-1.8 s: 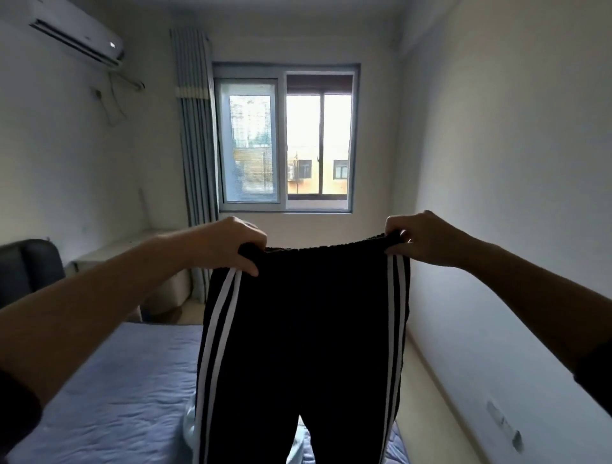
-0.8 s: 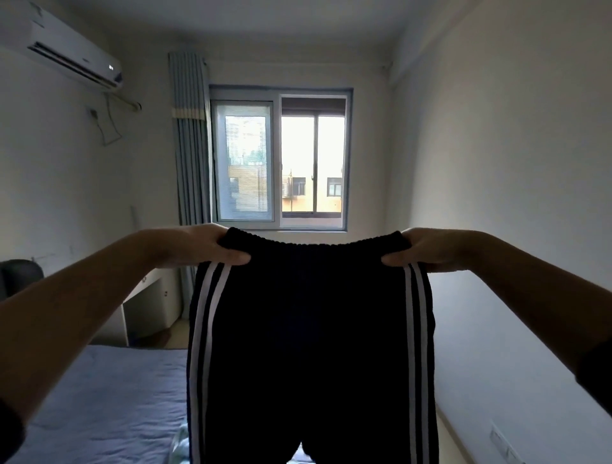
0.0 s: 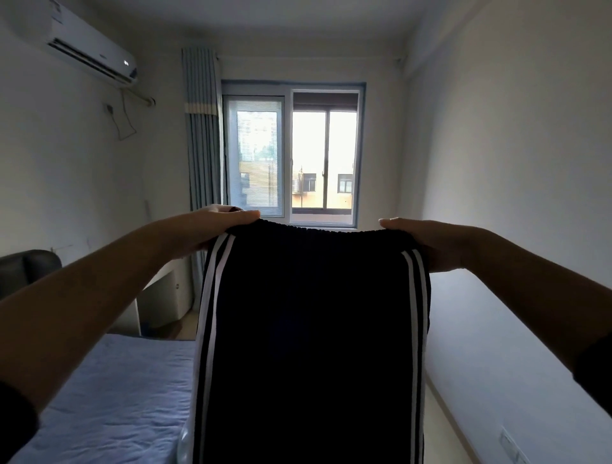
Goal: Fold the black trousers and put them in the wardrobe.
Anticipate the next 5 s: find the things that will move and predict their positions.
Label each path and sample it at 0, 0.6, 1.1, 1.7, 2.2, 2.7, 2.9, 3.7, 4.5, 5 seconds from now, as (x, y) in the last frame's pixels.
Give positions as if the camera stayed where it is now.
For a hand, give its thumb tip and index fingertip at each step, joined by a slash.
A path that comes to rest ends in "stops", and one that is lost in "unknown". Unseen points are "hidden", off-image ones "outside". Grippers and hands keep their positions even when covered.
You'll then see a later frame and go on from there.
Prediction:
black trousers with white stripes: (312, 346) (307, 347) (314, 353) (318, 357) (317, 361) (316, 373) (318, 374) (335, 361) (385, 338) outside
left hand: (257, 215)/(258, 232) (253, 212)/(255, 221) (253, 257)/(248, 249) (303, 246)/(299, 257) (321, 259)/(323, 273) (329, 272)/(300, 269) (329, 278)/(313, 268) (318, 272)/(316, 262) (365, 306)/(356, 299) outside
right hand: (378, 229)/(379, 254) (381, 258)/(388, 263) (372, 252)/(372, 242) (334, 243)/(339, 247) (329, 244)/(325, 254) (336, 263)/(326, 274) (329, 290)/(319, 283) (360, 263)/(356, 254) (414, 304)/(415, 296) outside

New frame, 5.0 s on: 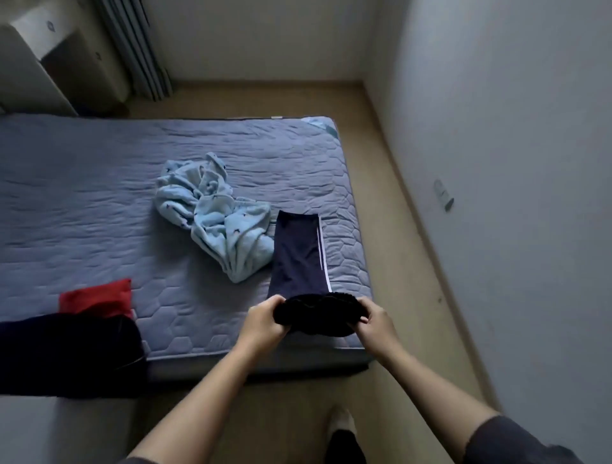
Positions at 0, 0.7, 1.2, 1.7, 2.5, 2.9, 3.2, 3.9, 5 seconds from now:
black trousers with white stripes: (308, 282) (306, 271) (300, 262) (299, 265) (300, 261) (299, 256) (298, 256) (300, 270) (312, 288)
left hand: (287, 323)/(288, 315) (288, 294)/(294, 288) (284, 230)/(286, 227) (289, 252)/(284, 240) (288, 232)/(283, 233) (287, 231)/(292, 223) (283, 232)/(287, 229) (283, 263)/(279, 249) (298, 302)/(288, 288)
right hand: (348, 321)/(343, 313) (332, 290)/(329, 284) (317, 229)/(315, 227) (308, 255)/(315, 244) (307, 234)/(310, 238) (307, 223)/(308, 228) (307, 228)/(309, 226) (316, 264)/(326, 265) (332, 296)/(338, 279)

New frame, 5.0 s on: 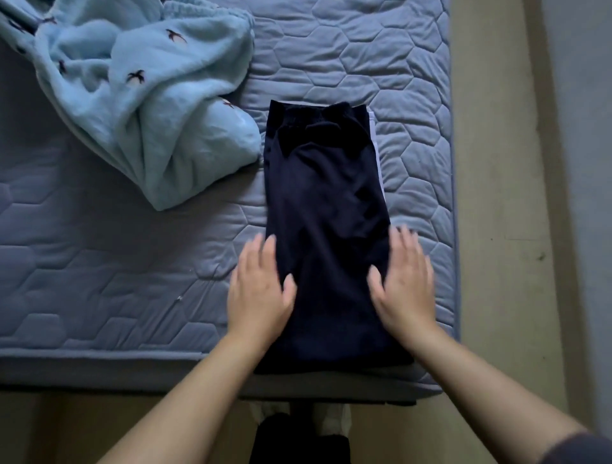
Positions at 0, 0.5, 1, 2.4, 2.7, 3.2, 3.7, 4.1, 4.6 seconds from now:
black trousers with white stripes: (328, 244) (325, 248) (327, 242) (330, 206) (327, 199) (325, 206) (330, 205) (325, 171) hidden
left hand: (288, 275)/(270, 238) (296, 246)/(296, 215) (275, 302)/(306, 288) (282, 203)/(274, 198) (314, 196)/(317, 152) (312, 203)/(299, 156) (304, 198)/(298, 202) (262, 155)/(270, 142) unknown
right hand: (372, 268)/(394, 228) (350, 243)/(354, 212) (385, 290)/(359, 274) (375, 204)/(378, 211) (342, 193)/(360, 151) (327, 204)/(338, 165) (358, 205)/(364, 212) (381, 182)/(372, 174) unknown

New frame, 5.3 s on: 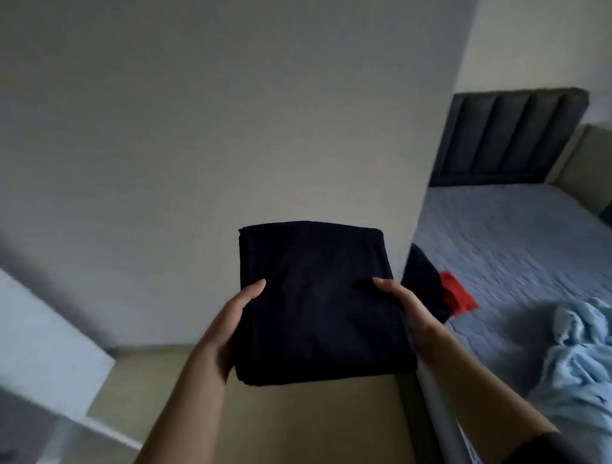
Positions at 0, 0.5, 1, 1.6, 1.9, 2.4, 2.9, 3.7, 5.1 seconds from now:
black trousers with white stripes: (321, 303) outside outside hidden hidden hidden hidden hidden hidden
left hand: (272, 281)/(286, 287) outside unknown
right hand: (368, 286)/(354, 292) (31, 314)/(24, 325) outside unknown

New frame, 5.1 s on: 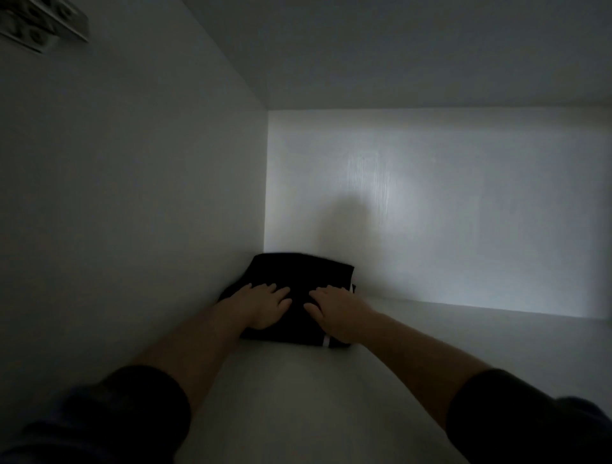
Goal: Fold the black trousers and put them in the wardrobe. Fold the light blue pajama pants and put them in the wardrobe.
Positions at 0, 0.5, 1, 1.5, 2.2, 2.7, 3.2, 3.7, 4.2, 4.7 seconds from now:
left hand: (290, 298)/(287, 284) (307, 377)/(295, 319) unknown
right hand: (305, 304)/(313, 300) (336, 383)/(332, 326) unknown

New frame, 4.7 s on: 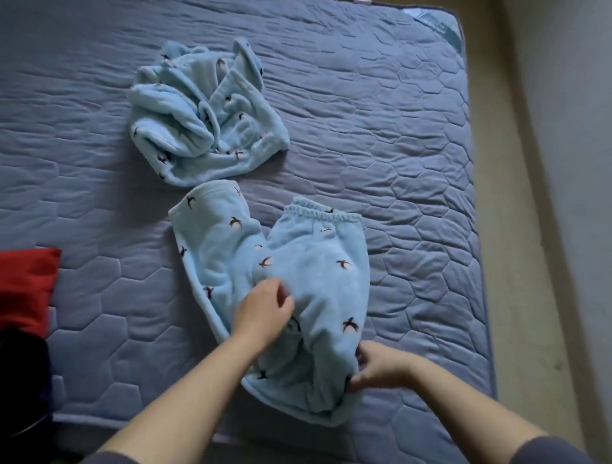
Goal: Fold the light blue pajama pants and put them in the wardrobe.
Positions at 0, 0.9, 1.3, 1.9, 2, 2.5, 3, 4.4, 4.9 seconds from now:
light blue pajama pants: (287, 297) (287, 305) (291, 298) (287, 303) (287, 304) (280, 280) (238, 273) hidden hidden
left hand: (291, 293)/(284, 299) (296, 252)/(298, 251) (304, 265)/(321, 246) (264, 245)/(271, 236) (293, 218)/(294, 220) (223, 115)/(257, 125) outside/(94, 9) unknown
right hand: (351, 383)/(337, 362) (325, 282)/(317, 278) (338, 235)/(328, 236) (363, 238)/(373, 222) (331, 281)/(333, 252) (367, 227)/(393, 176) (395, 259)/(398, 254) unknown

